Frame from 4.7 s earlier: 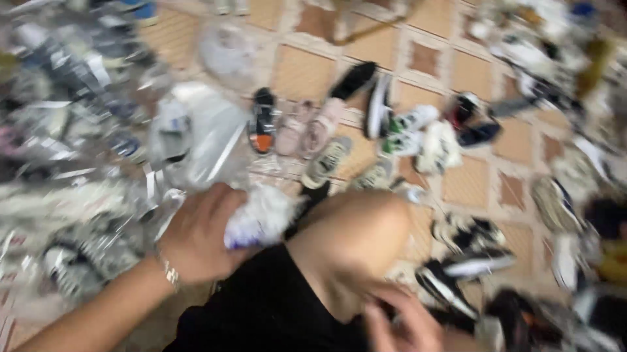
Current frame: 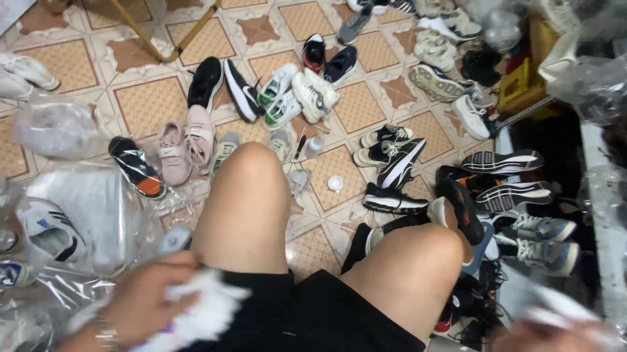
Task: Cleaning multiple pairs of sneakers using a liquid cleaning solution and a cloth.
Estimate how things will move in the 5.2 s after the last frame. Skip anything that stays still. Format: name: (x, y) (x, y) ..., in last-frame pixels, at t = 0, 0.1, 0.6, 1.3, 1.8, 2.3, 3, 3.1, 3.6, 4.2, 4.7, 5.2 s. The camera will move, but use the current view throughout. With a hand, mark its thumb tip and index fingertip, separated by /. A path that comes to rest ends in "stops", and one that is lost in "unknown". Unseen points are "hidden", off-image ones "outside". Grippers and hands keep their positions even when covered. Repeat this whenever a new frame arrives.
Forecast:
clear plastic bag of cotton: (176, 315) (129, 300) (114, 308) stops
white cotton wad: (558, 308) (538, 288) (431, 185) (426, 188) (296, 204) (312, 207) (285, 210) (279, 215) (440, 218) (439, 232) (419, 201) (394, 248)
translucent cleaning solution bottle: (174, 242) (174, 242) (174, 242) (177, 232) (209, 169) (167, 148) (148, 132) (173, 139) (189, 231) (187, 234) stops
cream and gray chunky sneaker: (223, 153) (223, 153) (223, 153) (223, 153) (223, 153) (223, 153) (223, 153) (223, 153) (223, 153) (220, 156) (260, 102) (333, 222)
left hand: (193, 298)/(192, 285) (142, 278)/(140, 258) (153, 184)/(153, 170) (200, 242)/(169, 241) (256, 188)/(219, 163) (266, 180)/(290, 183) (242, 183)/(255, 182) (237, 190)/(237, 174) (200, 244)/(178, 237) (233, 204)/(225, 199) (242, 157)/(233, 157) (314, 241)/(273, 241)
right hand: (546, 297)/(533, 280) (587, 287)/(574, 275) (442, 193)/(447, 183) (434, 194)/(440, 182) (300, 216)/(310, 185) (311, 223)/(318, 186) (285, 223)/(291, 190) (288, 227)/(292, 194) (443, 221)/(446, 208) (443, 234)/(432, 227) (419, 211)/(423, 198) (388, 253)/(400, 247)

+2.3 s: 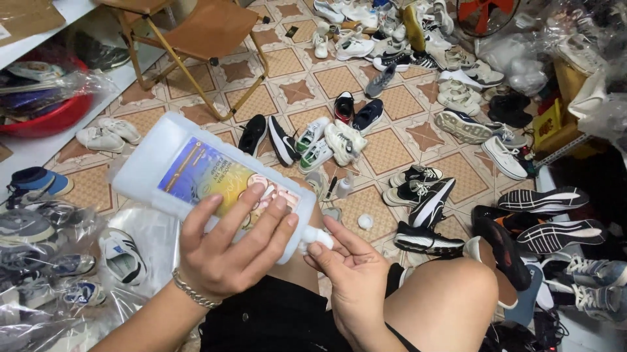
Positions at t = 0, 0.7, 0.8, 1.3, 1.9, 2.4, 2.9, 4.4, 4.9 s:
white cotton wad: (318, 239) (297, 241) (293, 245) (453, 262) (460, 279) (430, 244) (397, 285) (361, 283) (368, 283)
translucent cleaning solution bottle: (216, 186) (205, 176) (217, 180) (219, 260) stops
cream and gray chunky sneaker: (251, 186) (251, 186) (251, 186) (251, 186) (251, 195) (282, 154) (323, 244) (315, 252) (314, 251)
left hand: (279, 213)/(295, 215) (262, 216)/(272, 214) (260, 222)/(260, 208) (227, 274)/(209, 266) (260, 240)/(253, 235) (268, 196)/(260, 196) (321, 270)/(286, 269) (320, 262)/(294, 275) (320, 263)/(300, 278)
right hand: (316, 251)/(325, 222) (296, 252)/(304, 225) (299, 256)/(305, 229) (456, 265)/(460, 253) (463, 281)/(453, 273) (429, 253)/(434, 241) (392, 289)/(403, 284) (360, 281)/(355, 283) (352, 287)/(347, 289)

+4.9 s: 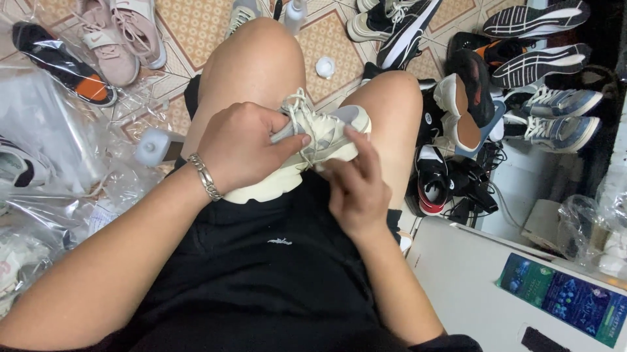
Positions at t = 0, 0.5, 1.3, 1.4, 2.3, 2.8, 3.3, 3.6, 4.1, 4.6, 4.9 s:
white cotton wad: (357, 154) (365, 154) (395, 178) (392, 178) (397, 172) hidden hidden hidden (337, 171) (324, 181) (325, 181)
cream and gray chunky sneaker: (299, 147) (300, 145) (312, 174) (312, 174) (315, 172) (314, 170) (308, 168) (312, 163) (325, 150) stops
left hand: (295, 136)/(272, 158) (298, 135)/(267, 159) (285, 173)/(263, 170) (285, 172)/(254, 172) (287, 176)/(270, 174) (290, 169)/(273, 171) (286, 168)/(268, 172) (290, 162)/(262, 169) (307, 161)/(288, 182) (317, 167)/(280, 197) (317, 162)/(286, 195)
right hand: (338, 160)/(332, 163) (375, 151)/(371, 183) (397, 178)/(399, 175) (396, 176)/(395, 177) (400, 171)/(398, 177) (389, 180)/(385, 183) (377, 187)/(373, 189) (375, 185)/(375, 190) (338, 177)/(345, 175) (326, 180)/(328, 181) (324, 181)/(326, 185)

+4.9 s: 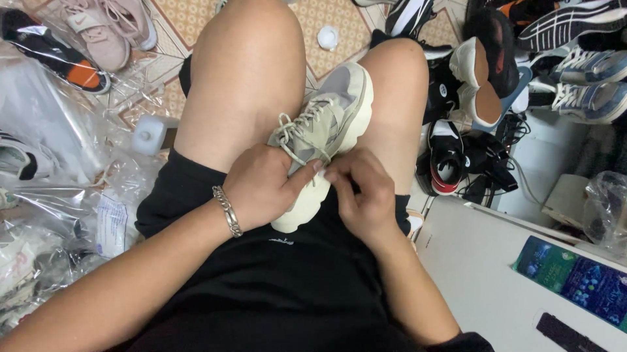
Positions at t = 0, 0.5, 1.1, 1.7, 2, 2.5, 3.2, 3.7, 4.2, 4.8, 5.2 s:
left hand: (315, 153)/(284, 188) (318, 158)/(288, 192) (313, 164)/(286, 189) (312, 164)/(287, 188) (313, 161)/(286, 185) (315, 164)/(286, 181) (315, 161)/(284, 182) (318, 160)/(282, 182) (314, 160)/(288, 174) (311, 162)/(296, 169) (318, 158)/(284, 178)
right hand: (323, 173)/(325, 177) (330, 171)/(330, 178) (317, 179)/(318, 185) (317, 183)/(318, 190) (321, 180)/(323, 186) (318, 186)/(321, 192) (316, 184)/(317, 192) (323, 181)/(323, 189) (328, 177)/(330, 190) (317, 192)/(317, 204) (303, 194)/(307, 202)

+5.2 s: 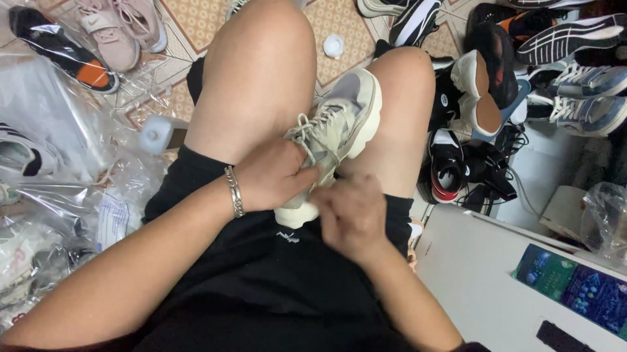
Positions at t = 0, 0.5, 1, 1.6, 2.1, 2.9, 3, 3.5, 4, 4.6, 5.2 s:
white cotton wad: hidden hidden hidden hidden (341, 177) (325, 190) (327, 188) hidden hidden hidden (403, 190)
cream and gray chunky sneaker: (328, 143) (329, 143) (329, 143) (329, 138) (328, 150) (324, 152) (326, 151) (325, 156) (342, 153) (353, 153) (363, 152)
left hand: (321, 162)/(287, 181) (325, 160)/(287, 179) (326, 159)/(291, 180) (314, 163)/(318, 157) (312, 171)/(276, 195) (305, 179)/(274, 197) (300, 190)/(278, 192) (333, 165)/(292, 195) (364, 151)/(321, 190) (374, 132)/(342, 176) (396, 124)/(362, 163)
right hand: (307, 197)/(310, 205) (302, 214)/(297, 218) (329, 186)/(334, 202) (327, 191)/(329, 203) (350, 177)/(351, 176) (326, 183)/(325, 189) (330, 182)/(329, 186) (340, 202)/(338, 206) (359, 205)/(358, 214) (375, 195)/(375, 203) (403, 187)/(401, 196)

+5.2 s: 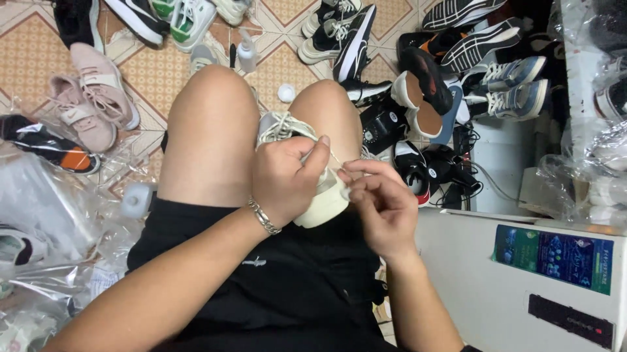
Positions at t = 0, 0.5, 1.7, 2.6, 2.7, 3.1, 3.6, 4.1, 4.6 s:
white cotton wad: (346, 193) hidden hidden hidden hidden (385, 177) (370, 176) (354, 176) hidden
cream and gray chunky sneaker: (302, 166) (306, 152) (301, 154) (302, 152) (307, 150) (296, 170) (267, 180) (269, 179) (268, 175)
left hand: (324, 136)/(304, 177) (360, 114)/(329, 153) (361, 142)/(331, 176) (362, 140)/(329, 173) (368, 138)/(331, 165) (370, 169)/(332, 173) (337, 162)/(302, 177) (338, 155)/(301, 176) (338, 152)/(303, 173)
right hand: (345, 190)/(345, 199) (352, 189)/(351, 201) (367, 187)/(364, 197) (356, 197)/(354, 208) (352, 202)/(352, 211) (389, 177)/(385, 184) (350, 183)/(350, 192) (357, 177)/(355, 185) (352, 169)/(348, 180)

